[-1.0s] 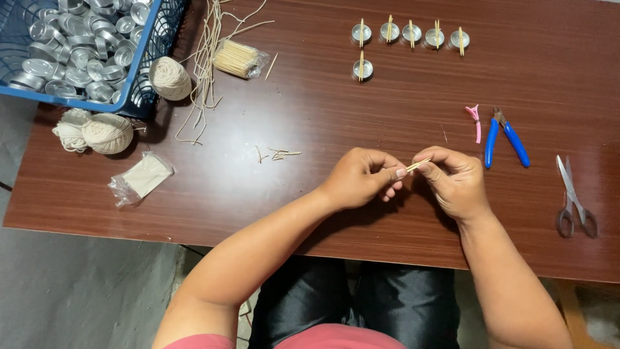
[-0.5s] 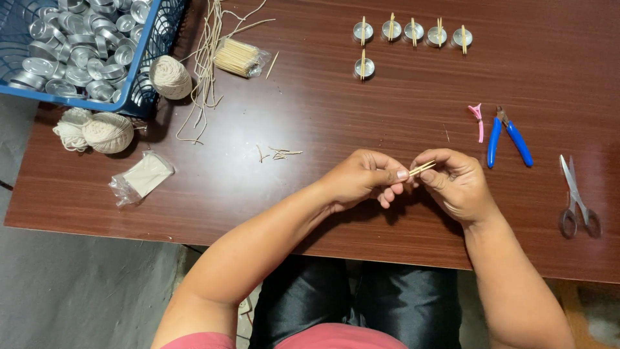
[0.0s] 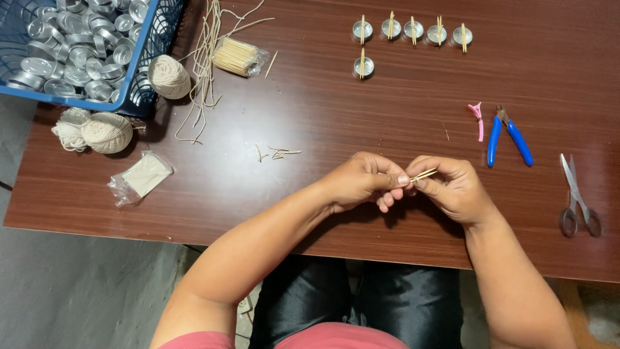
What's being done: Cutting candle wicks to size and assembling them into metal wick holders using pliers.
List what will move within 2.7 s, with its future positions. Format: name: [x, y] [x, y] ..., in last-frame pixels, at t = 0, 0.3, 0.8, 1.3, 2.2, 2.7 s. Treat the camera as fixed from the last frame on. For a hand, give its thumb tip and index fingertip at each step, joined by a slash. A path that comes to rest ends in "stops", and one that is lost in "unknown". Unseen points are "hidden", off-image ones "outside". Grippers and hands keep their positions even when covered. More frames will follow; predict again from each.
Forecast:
pair of toothpicks clamping a short wick: [419, 176] [418, 172] [414, 175] [410, 171] [400, 143] [400, 143]
left hand: [407, 181]/[409, 184] [406, 177]/[407, 180] [409, 177]/[411, 180] [406, 177]/[410, 177] [396, 154]/[399, 161] [395, 154]/[397, 161]
right hand: [410, 183]/[407, 177] [414, 175]/[407, 168] [415, 169]/[412, 171] [410, 164]/[407, 169] [454, 143]/[449, 133] [433, 211]/[439, 202]

